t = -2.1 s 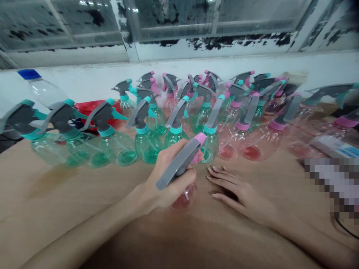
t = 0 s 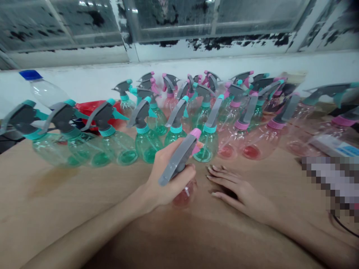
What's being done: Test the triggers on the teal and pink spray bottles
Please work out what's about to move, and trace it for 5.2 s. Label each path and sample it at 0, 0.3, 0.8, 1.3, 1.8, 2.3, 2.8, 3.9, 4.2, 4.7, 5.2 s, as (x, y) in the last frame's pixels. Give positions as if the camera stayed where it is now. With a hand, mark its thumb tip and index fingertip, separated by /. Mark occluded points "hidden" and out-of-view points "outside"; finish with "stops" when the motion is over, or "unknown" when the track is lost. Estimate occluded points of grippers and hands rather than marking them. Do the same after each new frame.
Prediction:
pink spray bottle with grey head: (182, 172) (183, 173) (202, 176) (288, 170) (285, 133) (278, 130) stops
pink spray bottle with grey head: (339, 127) (339, 127) (339, 127) (339, 127) (339, 127) (339, 127) hidden (193, 185) (169, 181) (173, 185) (176, 186)
left hand: (191, 166)/(200, 155) (193, 166)/(205, 153) (222, 169)/(222, 154) (350, 202)/(302, 143) (252, 183)/(254, 173) (258, 180)/(259, 174) (265, 183)/(267, 179) (218, 191)/(206, 140) (182, 176)/(184, 153) (180, 179)/(189, 170) (185, 179)/(196, 163)
right hand: (216, 195)/(207, 177) (216, 195)/(206, 178) (222, 215)/(215, 174) (305, 188)/(296, 173) (298, 138)/(308, 127) (310, 130)/(315, 121) unknown

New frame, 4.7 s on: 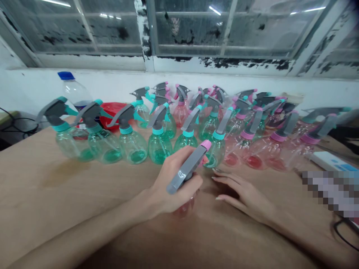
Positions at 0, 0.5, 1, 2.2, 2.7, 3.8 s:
pink spray bottle with grey head: (186, 182) (189, 182) (188, 181) (191, 179) (186, 172) hidden
left hand: (195, 175)/(204, 168) (199, 176)/(210, 162) (199, 175)/(211, 165) (199, 174)/(208, 167) (194, 169)/(206, 157) unknown

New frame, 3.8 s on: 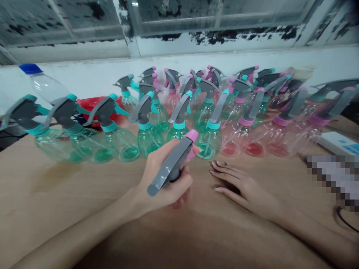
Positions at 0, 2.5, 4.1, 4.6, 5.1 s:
pink spray bottle with grey head: hidden (177, 175) (176, 174) (183, 175) (298, 187)
right hand: (218, 189)/(209, 173) (219, 189)/(210, 173) (218, 189)/(209, 173) (217, 199)/(208, 173) (265, 217)/(259, 187)

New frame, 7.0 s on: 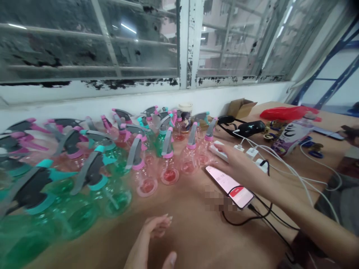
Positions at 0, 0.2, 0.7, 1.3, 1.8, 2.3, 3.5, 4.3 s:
right hand: (209, 162)/(208, 146) (173, 243)/(166, 204) unknown

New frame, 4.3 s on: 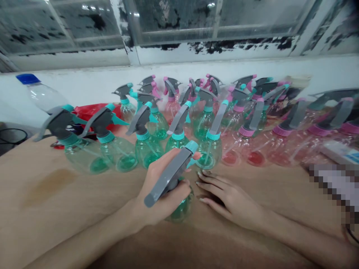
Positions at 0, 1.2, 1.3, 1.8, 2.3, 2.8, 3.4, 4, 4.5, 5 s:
left hand: (187, 182)/(200, 162) (184, 181)/(198, 164) (185, 182)/(200, 163) (188, 182)/(202, 163) (185, 182)/(199, 169) (184, 181)/(196, 167) (188, 179)/(200, 163) (185, 182)/(196, 168) (186, 180)/(199, 167) (185, 178)/(191, 173)

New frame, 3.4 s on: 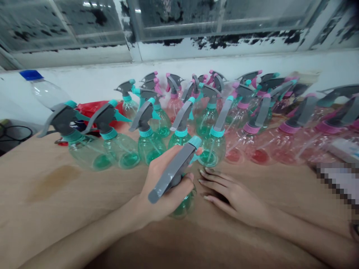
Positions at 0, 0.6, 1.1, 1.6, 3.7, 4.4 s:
teal spray bottle with grey head: (179, 180) (178, 182) (179, 181) (179, 181) hidden (160, 199)
left hand: (191, 175)/(203, 160) (188, 179)/(200, 165) (189, 177)/(202, 164) (188, 175)/(194, 170) unknown

